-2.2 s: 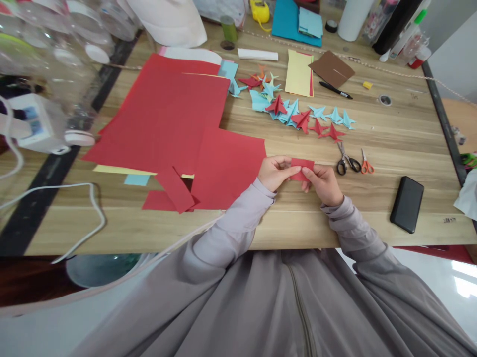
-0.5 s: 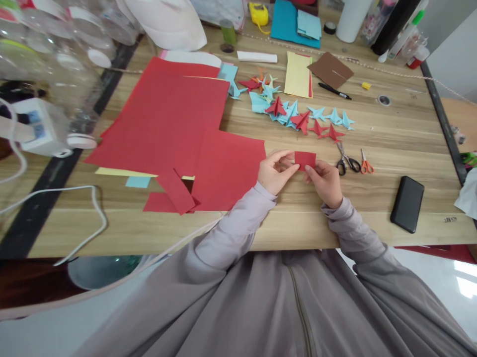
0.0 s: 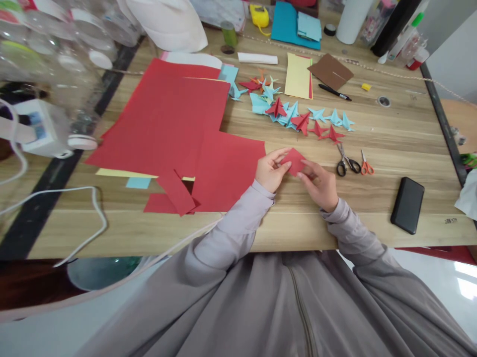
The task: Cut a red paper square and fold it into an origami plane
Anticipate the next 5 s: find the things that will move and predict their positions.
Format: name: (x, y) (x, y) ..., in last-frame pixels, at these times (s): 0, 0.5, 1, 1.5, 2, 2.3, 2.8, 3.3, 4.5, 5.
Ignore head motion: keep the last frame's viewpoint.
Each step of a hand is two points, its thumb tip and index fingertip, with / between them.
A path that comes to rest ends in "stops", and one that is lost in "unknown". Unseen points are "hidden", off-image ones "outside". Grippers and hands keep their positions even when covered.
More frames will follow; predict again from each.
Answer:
small folded red paper: (294, 162) (299, 176) (301, 177) (305, 171) (305, 171) (302, 171) (302, 171) (298, 172) stops
left hand: (296, 163)/(293, 149) (302, 170)/(297, 165) (301, 170)/(300, 168) (304, 181)/(308, 160) (302, 180)/(306, 160) (296, 178)/(304, 161) (297, 173)/(302, 162) (298, 170)/(296, 163) (300, 171)/(302, 168) (298, 172)/(304, 167)
right hand: (298, 175)/(298, 161) (303, 170)/(301, 167) (306, 171)/(305, 168) (312, 167)/(313, 162) (312, 166)/(313, 162) (310, 167)/(310, 163) (308, 168)/(308, 165) (305, 170)/(301, 166) (305, 173)/(304, 168) (309, 174)/(302, 166)

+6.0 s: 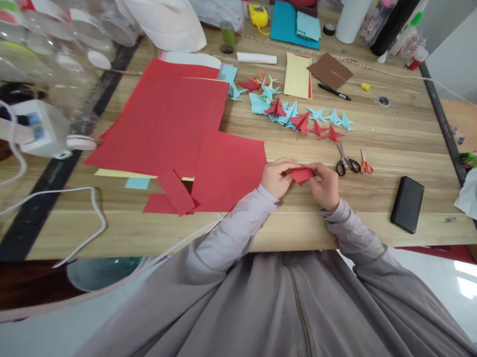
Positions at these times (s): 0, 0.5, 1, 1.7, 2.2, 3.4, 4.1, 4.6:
small folded red paper: (301, 175) (300, 177) (302, 170) (308, 168) (307, 171) (307, 173) (303, 180) (300, 183)
left hand: (293, 173)/(303, 169) (300, 170)/(302, 169) (293, 156)/(299, 164) (301, 162)/(302, 166) (305, 166)/(303, 167) (305, 171)/(300, 173) (305, 174)/(305, 172) (309, 179)/(309, 173)
right hand: (309, 177)/(302, 170) (305, 173)/(301, 171) (305, 169)/(305, 172) (304, 166)/(307, 167) (303, 169)/(305, 169) (302, 170)/(306, 169) (298, 176)/(301, 174) (295, 182)/(299, 180)

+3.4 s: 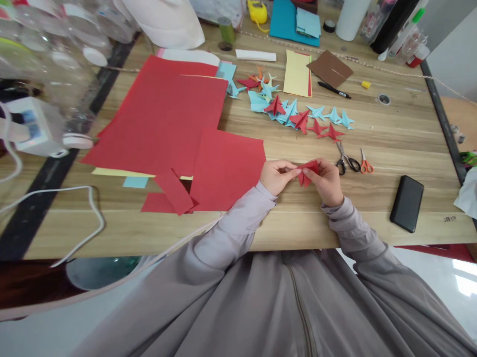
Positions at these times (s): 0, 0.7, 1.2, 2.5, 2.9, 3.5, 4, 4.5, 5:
small folded red paper: (307, 172) (302, 179) (299, 182) (303, 178) (300, 182) (298, 185) (297, 185) (304, 177) (299, 183)
left hand: (304, 170)/(300, 171) (305, 173)/(305, 171) (309, 178)/(308, 172) (305, 175)/(304, 163) (304, 171)/(301, 174) (304, 169)/(302, 174) (297, 159)/(297, 173) (302, 169)/(300, 168) (304, 170)/(304, 171)
right hand: (302, 169)/(306, 168) (298, 175)/(300, 173) (294, 181)/(299, 179) (296, 177)/(298, 175) (293, 182)/(296, 179) (290, 186)/(294, 184) (291, 184)/(297, 184) (298, 175)/(302, 173) (293, 183)/(296, 182)

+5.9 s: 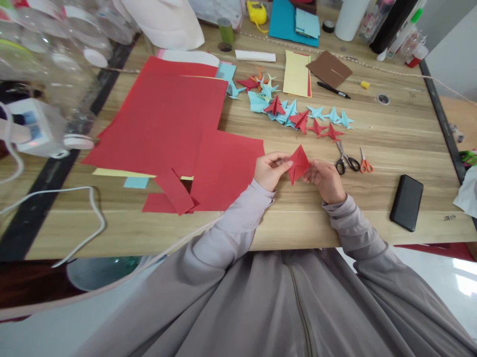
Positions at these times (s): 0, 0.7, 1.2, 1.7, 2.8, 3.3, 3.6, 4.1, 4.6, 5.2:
small folded red paper: (298, 164) (297, 165) (298, 168) (300, 165) (300, 171) (300, 164) (295, 168) (298, 171) (296, 175) (295, 174)
left hand: (296, 163)/(292, 157) (298, 163)/(291, 158) (301, 166)/(294, 163) (299, 162)/(293, 163) (291, 164)/(295, 162) (301, 162)/(300, 161) (303, 163)/(300, 163) (301, 170)/(302, 165) (306, 172)/(301, 169) (299, 160)/(297, 167)
right hand: (313, 160)/(305, 168) (307, 165)/(300, 171) (301, 168)/(300, 173) (306, 163)/(299, 163) (306, 171)/(303, 168) (307, 167)/(305, 166) (299, 175)/(297, 174) (300, 168)/(301, 169) (298, 172)/(303, 175) (296, 175)/(301, 177)

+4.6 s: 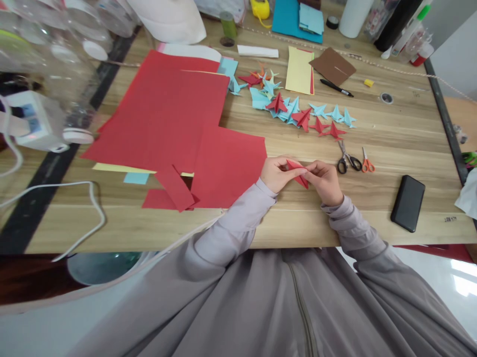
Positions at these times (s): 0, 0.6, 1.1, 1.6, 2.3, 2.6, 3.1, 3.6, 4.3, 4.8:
left hand: (307, 170)/(303, 168) (301, 158)/(299, 165) (284, 143)/(291, 161) (304, 165)/(298, 170) (303, 166)/(295, 169) (302, 166)/(295, 169) (300, 164)/(292, 169) (303, 163)/(293, 167) (301, 163)/(297, 174) (304, 171)/(296, 171)
right hand: (300, 171)/(305, 174) (298, 173)/(302, 176) (297, 173)/(302, 177) (300, 170)/(301, 176) (294, 180)/(294, 181) (293, 181)/(294, 182) (295, 175)/(293, 181) (293, 182)/(295, 185) (296, 174)/(293, 180) (294, 179)/(295, 183)

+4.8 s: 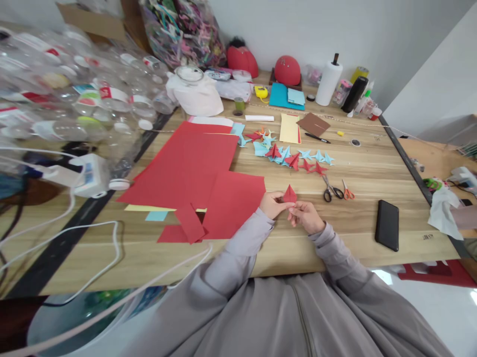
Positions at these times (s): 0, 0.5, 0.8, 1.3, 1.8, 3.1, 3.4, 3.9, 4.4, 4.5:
left hand: (296, 201)/(290, 202) (282, 185)/(285, 197) (285, 188)/(288, 203) (293, 199)/(291, 204) (290, 195)/(287, 208) (291, 196)/(293, 203) (294, 199)/(293, 204) (282, 191)/(286, 205) (288, 194)/(291, 198) (289, 195)/(291, 197)
right hand: (288, 209)/(289, 212) (288, 207)/(288, 210) (289, 207)/(290, 212) (287, 208)/(288, 215) (289, 205)/(285, 211) (288, 205)/(287, 216) (285, 207)/(287, 222) (282, 211)/(287, 230) (285, 210)/(284, 217) (284, 210)/(284, 216)

